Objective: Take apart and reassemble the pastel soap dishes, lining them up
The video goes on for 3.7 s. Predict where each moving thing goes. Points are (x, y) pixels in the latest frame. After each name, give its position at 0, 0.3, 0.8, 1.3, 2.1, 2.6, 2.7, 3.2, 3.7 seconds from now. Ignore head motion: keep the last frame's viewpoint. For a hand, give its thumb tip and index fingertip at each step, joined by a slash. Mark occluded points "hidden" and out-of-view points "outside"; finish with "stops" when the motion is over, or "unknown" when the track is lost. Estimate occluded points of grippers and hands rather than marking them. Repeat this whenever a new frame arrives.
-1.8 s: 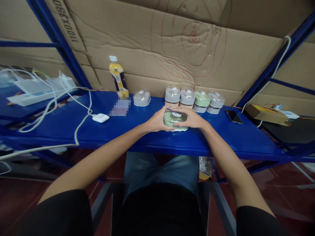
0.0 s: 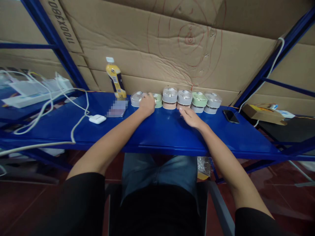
gray soap dish: (137, 99) (143, 98) (153, 94) (169, 119) (161, 109) (167, 114) (170, 117) (172, 118) (172, 120)
clear soap dish lid: hidden hidden hidden (169, 117) (187, 107) (189, 108) (187, 107) (173, 115) (173, 116)
left hand: (155, 104)/(150, 95) (153, 97)/(138, 89) (157, 104)/(145, 84) (169, 130)/(171, 108) (159, 114)/(158, 113) (165, 121)/(162, 116) (169, 125)/(166, 114) (173, 129)/(171, 103) (173, 131)/(174, 107)
right hand: (179, 108)/(174, 113) (177, 110)/(173, 114) (175, 108)/(176, 104) (165, 130)/(166, 109) (182, 111)/(185, 105) (182, 112)/(185, 104) (180, 114)/(181, 102) (170, 126)/(165, 110) (170, 127)/(166, 111)

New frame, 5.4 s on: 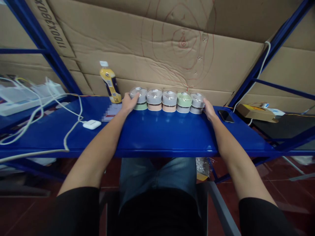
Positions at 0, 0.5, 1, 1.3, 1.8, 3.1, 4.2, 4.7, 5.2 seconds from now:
gray soap dish: (198, 100) (193, 99) (195, 98) (201, 95) (170, 114) (162, 112) (169, 123) (168, 123) (173, 124)
clear soap dish lid: hidden hidden hidden hidden (170, 110) (189, 114) (183, 110) (168, 121) (173, 122)
left hand: (139, 94)/(133, 94) (133, 92)/(127, 94) (132, 92)/(127, 94) (130, 91)/(126, 93) (161, 119)/(160, 100) (158, 119)/(160, 115) (168, 132)/(168, 113) (167, 135)/(165, 111) (167, 134)/(164, 113)
right hand: (202, 98)/(199, 99) (187, 104)/(201, 95) (191, 103)/(202, 95) (197, 99)/(208, 92) (177, 123)/(172, 105) (186, 121)/(186, 111) (178, 119)/(175, 105) (165, 132)/(161, 115) (171, 130)/(171, 115)

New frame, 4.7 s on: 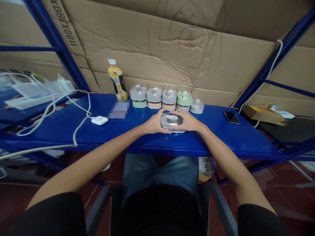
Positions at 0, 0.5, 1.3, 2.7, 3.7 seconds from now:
gray soap dish: (172, 122) (177, 123) (208, 107) (211, 107) (211, 107)
gray soap dish: (197, 106) (197, 106) (197, 106) (170, 124) (159, 110)
clear soap dish lid: hidden hidden hidden (179, 112) (188, 117)
left hand: (171, 134)/(170, 109) (170, 133)/(168, 112) (169, 130)/(169, 116) (170, 132)/(172, 117) (158, 118)/(154, 114)
right hand: (169, 131)/(166, 113) (175, 129)/(175, 114) (210, 104)/(214, 106) (177, 122)/(174, 107) (186, 125)/(186, 112)

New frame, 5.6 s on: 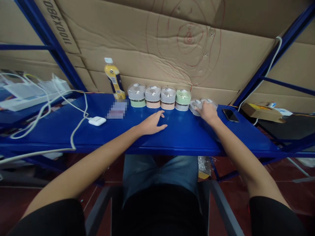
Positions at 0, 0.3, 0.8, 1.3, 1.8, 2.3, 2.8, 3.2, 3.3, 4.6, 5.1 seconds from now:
green soap dish: (183, 97) (183, 97) (182, 96) (177, 98) (168, 120) (168, 121) (157, 109) (157, 112) (160, 110) (171, 121) (170, 122)
clear soap dish lid: hidden hidden hidden hidden (168, 117) (185, 105) (185, 112) (184, 116) (184, 116) (172, 117) (170, 120)
left hand: (167, 125)/(166, 113) (167, 125)/(166, 115) (167, 126)/(166, 115) (166, 120)/(163, 103) (167, 131)/(165, 109) (167, 129)/(170, 121) (157, 116)/(154, 114) (158, 119)/(153, 115) (159, 119)/(156, 115) (169, 132)/(168, 105) (168, 134)/(167, 109)
right hand: (195, 107)/(202, 106) (200, 107)/(202, 104) (177, 99)/(188, 93) (184, 103)/(182, 96) (172, 132)/(166, 111) (181, 111)/(182, 101) (182, 121)/(183, 107) (182, 126)/(181, 111) (182, 126)/(181, 110) (169, 129)/(162, 112) (171, 135)/(165, 113)

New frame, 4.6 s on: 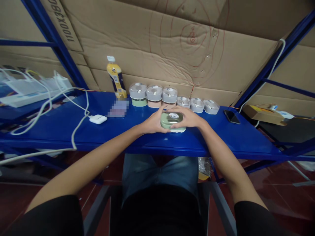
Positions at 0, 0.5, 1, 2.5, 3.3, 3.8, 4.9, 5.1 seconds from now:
green soap dish: (172, 121) (171, 122) (214, 91) (213, 100) stops
gray soap dish: (184, 102) (184, 102) (184, 102) (181, 118) (174, 122) (163, 106) (170, 121) (170, 121)
clear soap dish lid: hidden hidden hidden hidden (193, 105) (187, 106) (170, 118) (170, 119)
left hand: (170, 132)/(170, 104) (169, 134)/(168, 108) (168, 127)/(165, 107) (169, 129)/(165, 106) (169, 131)/(171, 121) (162, 114)/(158, 110) (169, 132)/(167, 108) (169, 131)/(167, 108)
right hand: (170, 129)/(163, 112) (172, 135)/(166, 112) (207, 97)/(220, 89) (177, 121)/(181, 112) (185, 104)/(186, 103) (183, 109)/(184, 104) (167, 128)/(163, 112) (166, 128)/(162, 113)

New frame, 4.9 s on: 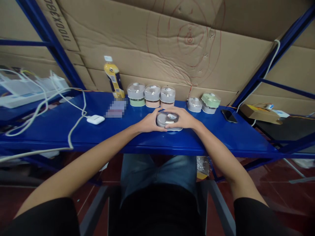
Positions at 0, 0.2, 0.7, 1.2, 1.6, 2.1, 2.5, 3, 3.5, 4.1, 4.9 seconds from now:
gray soap dish: (167, 121) (168, 121) (179, 118) (180, 104) stops
gray soap dish: (168, 94) (168, 94) (168, 94) (168, 94) (165, 94) (171, 92) (167, 120) (167, 121) (167, 117) (160, 110) (168, 120)
clear soap dish lid: hidden hidden hidden hidden hidden hidden (167, 117) (169, 115) (186, 105) (186, 112) (169, 116)
left hand: (167, 132)/(165, 108) (167, 131)/(165, 108) (165, 124)/(164, 110) (165, 124)/(163, 112) (164, 124)/(164, 112) (165, 120)/(161, 106) (164, 127)/(164, 109) (166, 131)/(166, 107) (165, 123)/(165, 119) (159, 117)/(155, 115) (167, 131)/(165, 104)
right hand: (165, 128)/(161, 112) (164, 128)/(160, 113) (182, 126)/(184, 112) (181, 107)/(183, 104) (161, 96)/(173, 92) (174, 94)/(179, 90) (176, 130)/(167, 113) (166, 123)/(165, 109) (180, 109)/(182, 103) (180, 119)/(181, 108) (165, 127)/(161, 110)

